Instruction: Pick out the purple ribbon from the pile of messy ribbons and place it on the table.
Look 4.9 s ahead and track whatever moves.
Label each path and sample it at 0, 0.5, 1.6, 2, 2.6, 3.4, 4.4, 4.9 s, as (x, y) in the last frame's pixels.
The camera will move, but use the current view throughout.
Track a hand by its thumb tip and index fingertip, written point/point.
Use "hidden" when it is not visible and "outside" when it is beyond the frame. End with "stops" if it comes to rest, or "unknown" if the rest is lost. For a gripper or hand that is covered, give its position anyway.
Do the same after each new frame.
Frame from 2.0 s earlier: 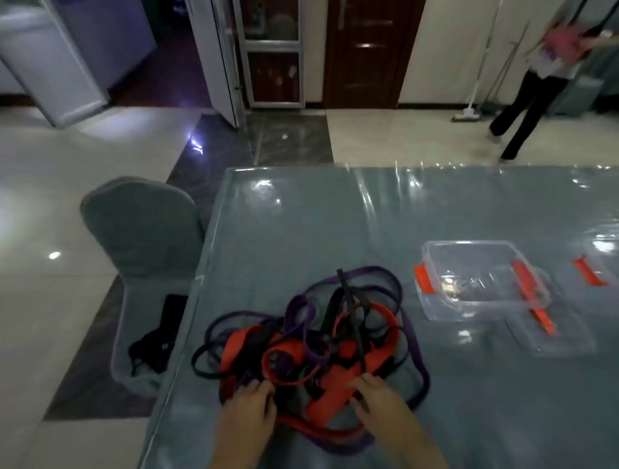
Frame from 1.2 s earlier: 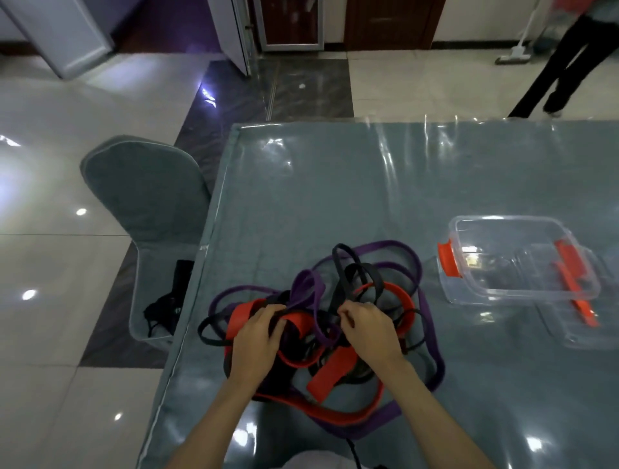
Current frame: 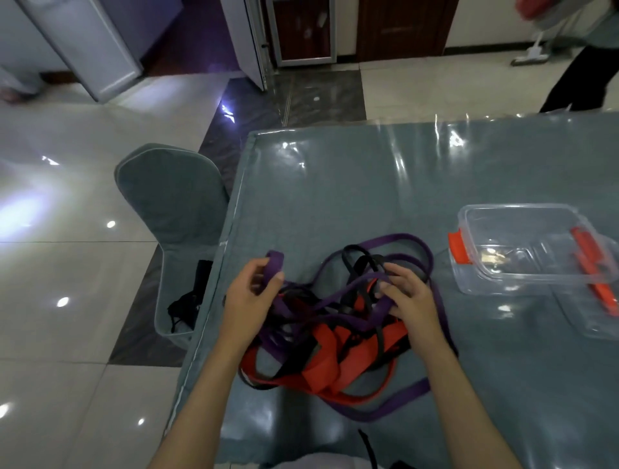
purple ribbon: (324, 305) (351, 307) (349, 289) (345, 291) (336, 280) (318, 270) (361, 285) (365, 284)
left hand: (280, 274)/(279, 267) (314, 320)/(322, 316) (318, 290)/(312, 292) (323, 343)/(331, 301) (280, 293)/(284, 287) (318, 247)/(317, 228) (335, 312)/(319, 286) (332, 311)/(323, 309)
right hand: (381, 284)/(383, 266) (373, 302)/(376, 289) (364, 253)/(363, 228) (355, 264)/(358, 243) (393, 276)/(405, 250) (308, 286)/(320, 246) (389, 271)/(387, 266) (397, 274)/(396, 268)

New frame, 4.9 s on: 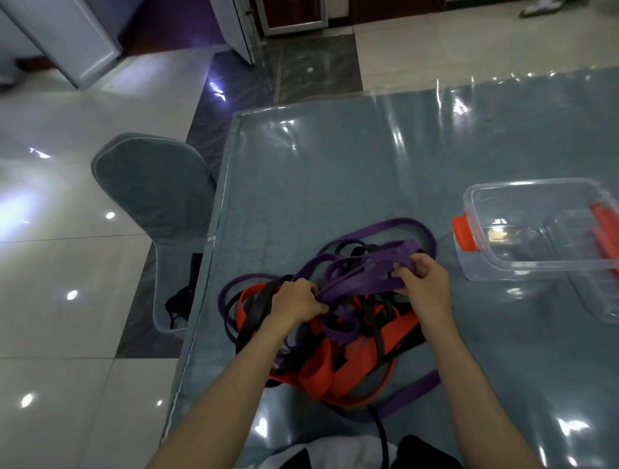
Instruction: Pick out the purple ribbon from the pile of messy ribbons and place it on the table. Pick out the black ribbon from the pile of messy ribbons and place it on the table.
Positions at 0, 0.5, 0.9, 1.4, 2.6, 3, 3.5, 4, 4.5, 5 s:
purple ribbon: (363, 278) (345, 252) (328, 237) (294, 217) (285, 228) stops
black ribbon: (371, 314) (371, 314) (371, 314) (371, 314) (343, 294) (339, 323) (341, 330) (344, 307) (361, 284) (378, 283)
red ribbon: (329, 358) (329, 358) (329, 358) (329, 358) (323, 355) (322, 364) (332, 370) (321, 353) (325, 348) (331, 346)
left hand: (327, 309)/(318, 307) (302, 258)/(291, 246) (291, 230)/(295, 195) (265, 203)/(260, 181) (261, 333)/(259, 306) (231, 343)/(219, 325) (260, 341)/(251, 329) (276, 316)/(265, 297) (269, 305)/(263, 293) (303, 334)/(312, 296)
right hand: (396, 268)/(395, 263) (404, 257)/(405, 259) (370, 251)/(371, 254) (326, 225)/(328, 225) (322, 323)/(321, 303) (348, 338)/(335, 306) (358, 344)/(349, 330) (376, 290)/(392, 268) (384, 300)/(399, 271) (408, 285)/(435, 257)

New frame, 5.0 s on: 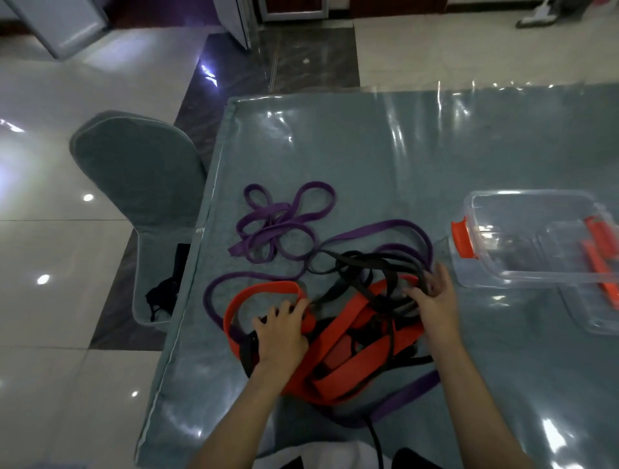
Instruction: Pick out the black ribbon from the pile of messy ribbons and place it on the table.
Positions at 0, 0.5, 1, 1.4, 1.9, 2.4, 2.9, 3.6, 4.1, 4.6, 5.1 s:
black ribbon: (375, 285) (348, 314) (380, 322) (382, 318) (387, 315) (372, 316) (349, 317) (350, 320) (351, 307) (350, 305) (356, 313)
red ribbon: (324, 348) (315, 363) (315, 363) (315, 363) (314, 352) (311, 351) (306, 356) (306, 352) stops
left hand: (295, 335)/(305, 295) (322, 279)/(339, 290) (372, 331)/(383, 301) (339, 328)/(334, 311) (311, 315)/(315, 310) (314, 303)/(308, 293) (324, 324)/(315, 297) (332, 340)/(322, 308) (336, 293)/(316, 308) (336, 293)/(326, 268) (342, 354)/(341, 297)
right hand: (405, 289)/(432, 261) (355, 326)/(354, 281) (395, 296)/(375, 288) (442, 293)/(444, 284) (445, 277)/(445, 272) (398, 282)/(400, 269) (354, 327)/(346, 315) (367, 317)/(379, 293) (342, 322)/(336, 322) (388, 290)/(381, 294) (373, 304)/(368, 290)

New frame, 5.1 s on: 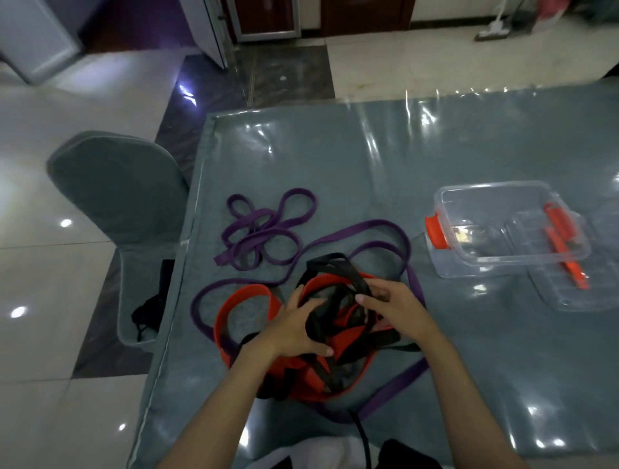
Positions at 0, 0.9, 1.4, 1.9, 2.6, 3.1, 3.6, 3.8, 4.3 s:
black ribbon: (340, 308) (382, 343) (366, 327) (353, 339) (337, 282) (325, 283) (339, 288) (343, 294) (360, 318)
red ribbon: (300, 353) (312, 338) (308, 351) (307, 358) (300, 336) stops
left hand: (331, 350)/(326, 296) (315, 331)/(311, 294) (345, 327)/(342, 301) (362, 362)/(361, 280) (327, 231)/(329, 224) (308, 234)/(310, 229) (299, 251)/(302, 245) (301, 255)/(301, 245) (303, 277)/(319, 259)
right hand: (356, 298)/(350, 285) (390, 252)/(379, 215) (378, 265)/(368, 202) (336, 275)/(316, 227) (339, 294)/(321, 258) (365, 311)/(363, 277) (377, 302)/(398, 308) (381, 304)/(408, 310) (404, 254)/(400, 263)

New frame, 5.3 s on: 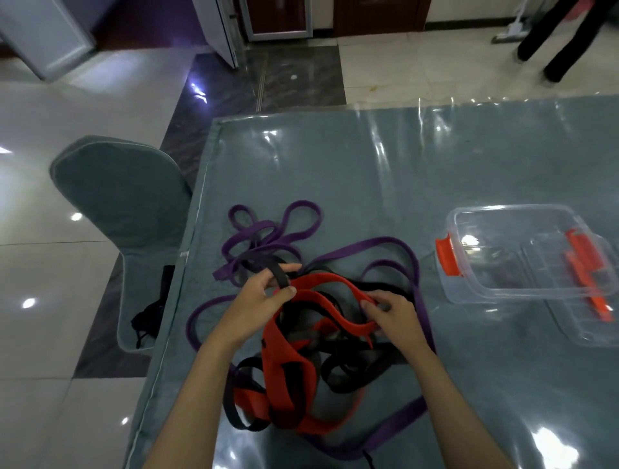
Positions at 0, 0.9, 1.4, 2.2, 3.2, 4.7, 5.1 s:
black ribbon: (348, 338) (350, 369) (346, 370) (352, 323) (355, 321) (395, 335) (386, 321)
red ribbon: (295, 348) (270, 410) (269, 424) (272, 365) (282, 367) stops
left hand: (292, 287)/(301, 264) (336, 349)/(346, 320) (311, 374)/(323, 348) (302, 323)/(306, 308) (274, 271)/(281, 268) (364, 353)/(362, 304) (379, 333)/(349, 256)
right hand: (364, 303)/(362, 298) (335, 350)/(341, 305) (334, 341)/(334, 325) (388, 271)/(380, 276) (406, 276)/(404, 273) (490, 284)/(457, 243) (479, 248)/(429, 211)

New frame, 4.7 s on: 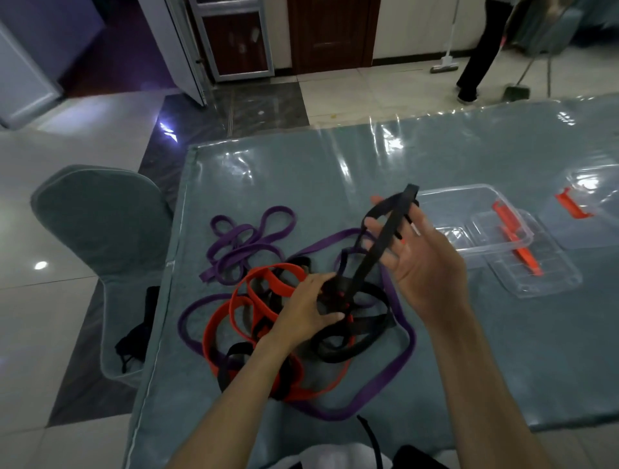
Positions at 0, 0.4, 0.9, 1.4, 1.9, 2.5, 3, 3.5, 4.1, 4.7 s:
black ribbon: (360, 285) (347, 264) (340, 263) (339, 281) (353, 298) (355, 284) (353, 285) (368, 313) (387, 325) (369, 312)
left hand: (341, 316)/(334, 275) (351, 294)/(319, 236) (323, 241)/(326, 244) (344, 234)/(336, 231) (324, 309)/(322, 291) (297, 238)/(297, 241) (270, 239)/(268, 236) (316, 329)/(303, 340) (377, 328)/(385, 342) (339, 312)/(349, 297)
right hand: (411, 215)/(391, 197) (403, 194)/(368, 177) (402, 218)/(392, 200) (324, 290)/(324, 265) (349, 277)/(350, 277) (370, 260)/(369, 257) (389, 263)/(386, 268) (371, 312)/(377, 315) (422, 313)/(415, 323) (403, 287)/(398, 283)

